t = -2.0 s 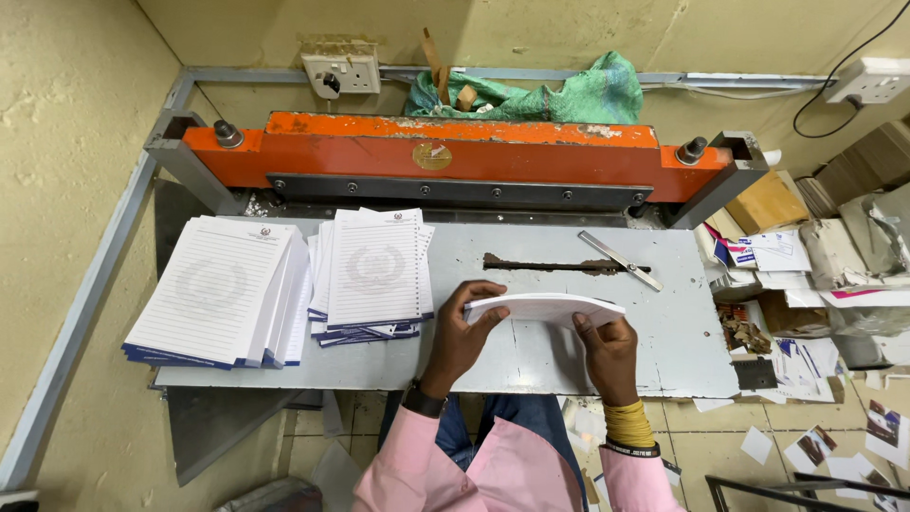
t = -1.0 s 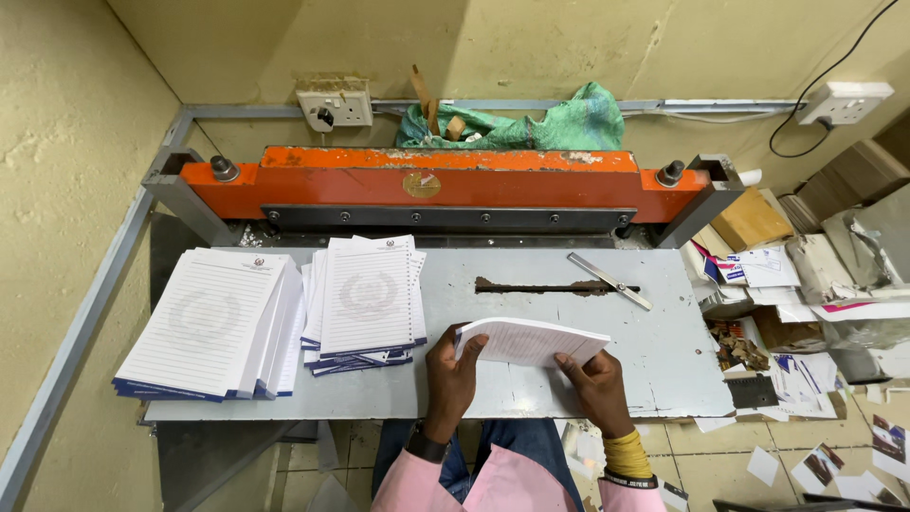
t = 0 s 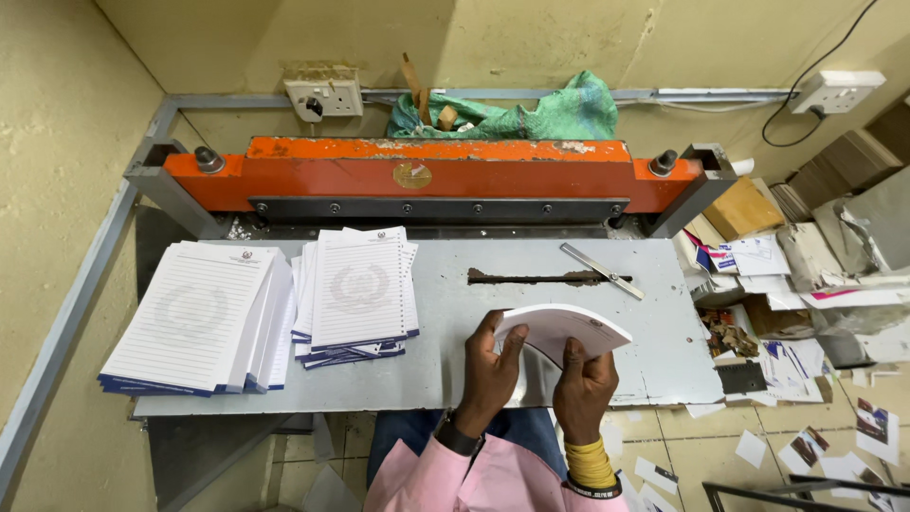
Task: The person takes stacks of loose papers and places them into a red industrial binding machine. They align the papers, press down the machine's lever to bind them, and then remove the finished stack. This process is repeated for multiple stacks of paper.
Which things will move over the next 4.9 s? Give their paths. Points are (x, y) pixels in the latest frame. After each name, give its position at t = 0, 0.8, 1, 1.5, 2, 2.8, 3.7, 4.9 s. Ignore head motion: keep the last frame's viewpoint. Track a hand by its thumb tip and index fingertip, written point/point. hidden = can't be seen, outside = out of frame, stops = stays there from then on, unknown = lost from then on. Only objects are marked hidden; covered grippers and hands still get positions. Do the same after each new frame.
stack of lined printed sheets: (560, 329) (553, 330) (541, 336) (541, 335) (547, 336) (543, 347) (549, 343) (506, 259)
left hand: (524, 333)/(515, 341) (496, 321)/(492, 342) (504, 333)/(498, 315) (504, 341)/(498, 338) (495, 333)/(502, 327) (500, 345)/(498, 340) (505, 338)/(504, 345) (465, 282)/(460, 287)
right hand: (577, 350)/(575, 360) (610, 340)/(602, 328) (597, 347)/(594, 334) (593, 354)/(586, 348) (595, 356)/(593, 359) (591, 362)/(597, 334) (588, 368)/(584, 365) (559, 290)/(556, 294)

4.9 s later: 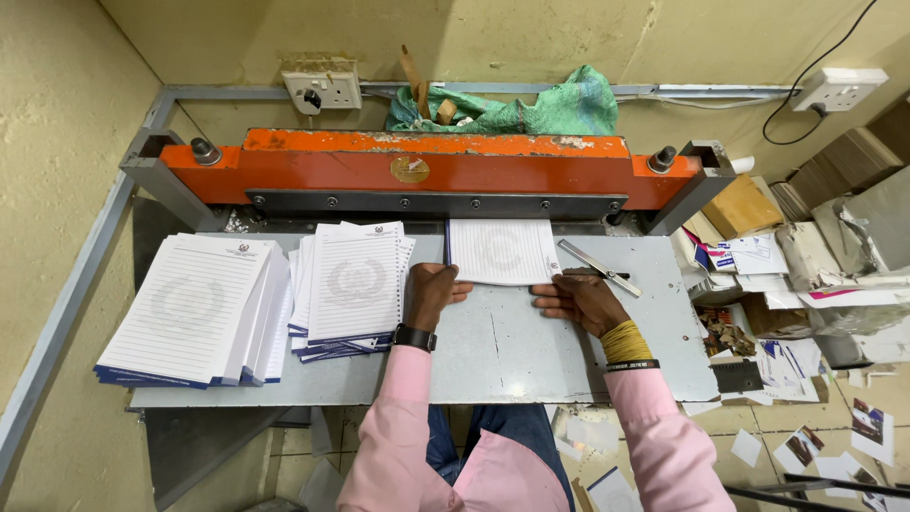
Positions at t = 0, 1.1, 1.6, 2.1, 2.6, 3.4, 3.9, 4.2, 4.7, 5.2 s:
stack of lined printed sheets: (500, 252) (503, 246) (506, 246) (506, 247) (507, 247) (534, 307) (318, 251) (344, 278) stops
stack of lined printed sheets: (189, 304) (189, 304) (189, 304) (189, 304) (189, 304) (189, 304) (189, 304) (189, 304) (189, 304) (144, 316)
left hand: (458, 274)/(454, 279) (460, 268)/(455, 273) (463, 268)/(459, 273) (463, 268)/(458, 273) (465, 270)/(461, 274) (469, 357)/(474, 360) (319, 338)/(336, 299) (347, 343)/(364, 310) (375, 347)/(374, 302) (385, 337)/(377, 295)
right hand: (554, 283)/(551, 287) (552, 273)/(541, 281) (553, 276)/(544, 281) (554, 276)/(544, 280) (554, 276)/(546, 280) (606, 359)/(583, 355) (536, 372)/(520, 373) (423, 370)/(412, 367) (181, 392)/(178, 346) (177, 333)/(196, 338)

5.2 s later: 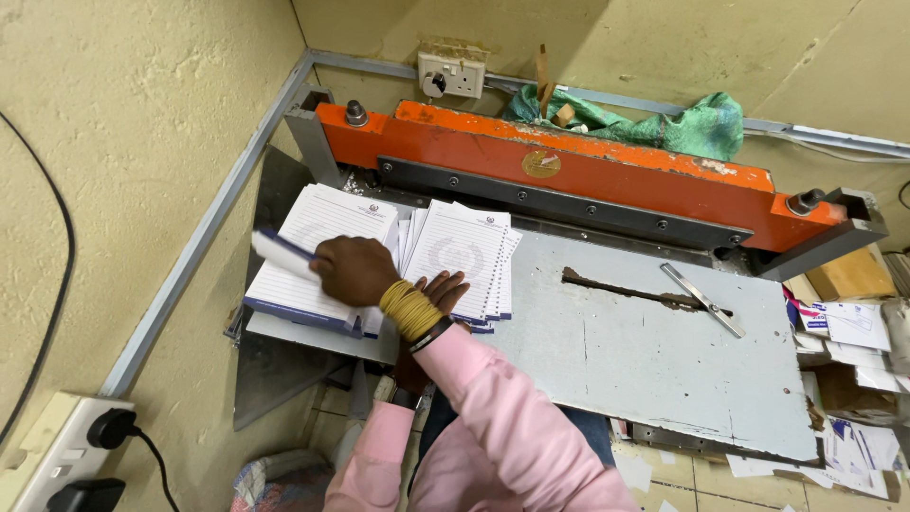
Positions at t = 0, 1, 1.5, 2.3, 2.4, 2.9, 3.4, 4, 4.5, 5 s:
stack of lined printed sheets: (289, 255) (616, 364) (627, 341) (622, 352) (622, 356) (623, 352) (618, 317) (601, 264) stops
left hand: (480, 322)/(480, 281) (582, 343)/(574, 329) (583, 328)/(576, 325) (588, 348)/(574, 340) (591, 354)/(576, 343) (590, 348)/(580, 343) (561, 330)/(561, 334) (559, 279)/(552, 283) (560, 270)/(550, 273) (564, 272)/(555, 275)
right hand: (309, 276)/(321, 284) (678, 366)/(665, 352) (677, 369)/(674, 354) (670, 375)/(667, 368) (662, 376)/(664, 369) (655, 380)/(657, 385) (647, 347)/(644, 345) (654, 307)/(645, 313) (649, 297)/(638, 300) (654, 297)/(645, 298)

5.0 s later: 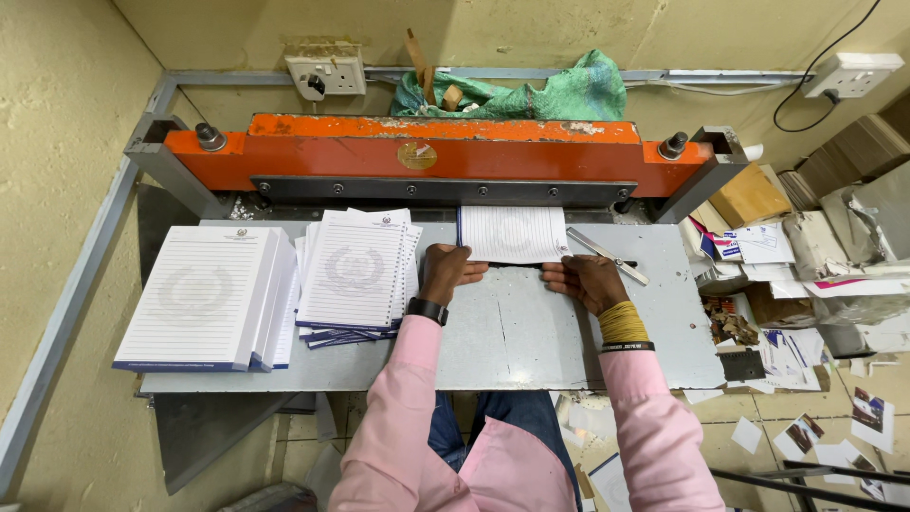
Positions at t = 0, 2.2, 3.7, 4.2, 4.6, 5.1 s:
stack of lined printed sheets: (512, 235) (361, 272) stops
stack of lined printed sheets: (198, 296) (198, 296) (189, 288) (299, 181) (518, 314) (536, 313)
left hand: (470, 257)/(466, 260) (375, 329)/(373, 301) (373, 324)/(370, 299) (373, 342)/(363, 308) (475, 330)/(483, 319) (478, 315)/(482, 312)
right hand: (560, 263)/(552, 265) (181, 395)/(187, 352) (193, 346)/(207, 344) (394, 196)/(376, 203) (515, 370)/(505, 353) (594, 330)/(584, 315)

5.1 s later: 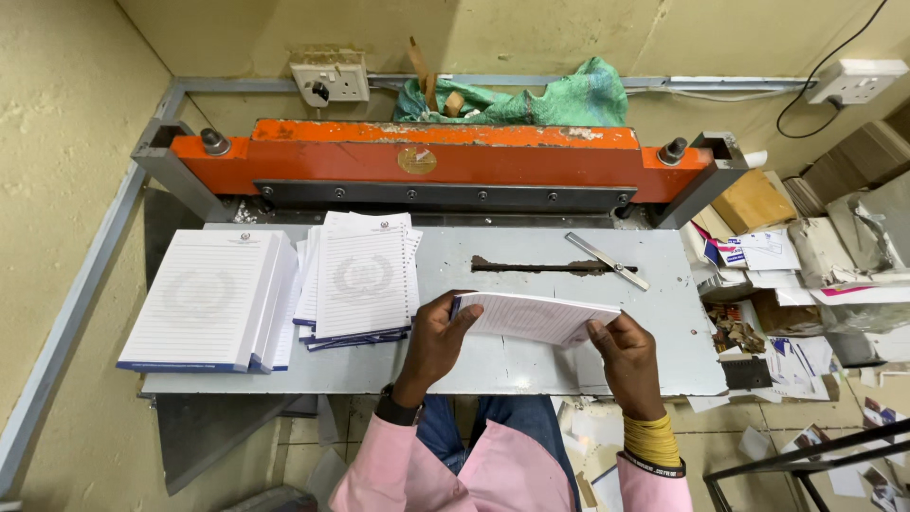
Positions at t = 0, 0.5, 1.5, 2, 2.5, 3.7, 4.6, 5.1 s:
stack of lined printed sheets: (537, 317) (529, 326) (535, 330) (535, 323) (537, 326) (546, 312) (510, 240) (510, 236)
left hand: (480, 319)/(483, 316) (496, 333)/(479, 320) (504, 340)/(488, 335) (499, 336)/(485, 335) (505, 336)/(491, 331) (490, 340)/(492, 337) (466, 260)/(461, 262) (467, 256)/(461, 260)
right hand: (596, 334)/(587, 319) (583, 339)/(584, 327) (573, 350)/(577, 358) (566, 351)/(574, 370) (568, 355)/(607, 379) (583, 340)/(578, 336) (559, 271)/(554, 276) (558, 267)/(550, 271)

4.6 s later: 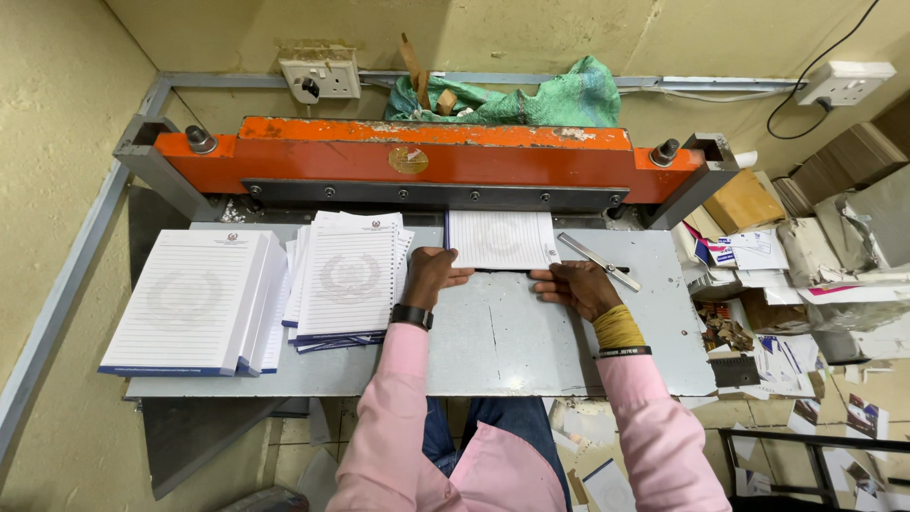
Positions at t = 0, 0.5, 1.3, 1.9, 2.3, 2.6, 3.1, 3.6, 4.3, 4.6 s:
stack of lined printed sheets: (500, 240) (499, 235) (502, 237) (505, 236) (506, 238) (504, 240) (449, 281) (373, 270) (364, 267) (364, 267)
stack of lined printed sheets: (186, 299) (186, 299) (186, 299) (186, 299) (186, 299) (186, 299) (186, 299) (186, 299) (186, 299) (194, 251)
left hand: (456, 260)/(451, 262) (456, 256)/(451, 260) (457, 256)/(452, 258) (461, 257)/(455, 258) (462, 258)/(457, 259) (462, 258)/(457, 259) (407, 322)/(414, 338) (364, 325)/(380, 295) (357, 320)/(376, 296) (345, 328)/(350, 291)
right hand: (549, 271)/(544, 276) (548, 267)/(540, 271) (549, 267)/(540, 271) (554, 268)/(545, 271) (553, 267)/(545, 271) (551, 258)/(544, 268) (562, 323)/(542, 319) (194, 398)/(198, 369) (176, 364)/(194, 350) (251, 266)/(238, 270)

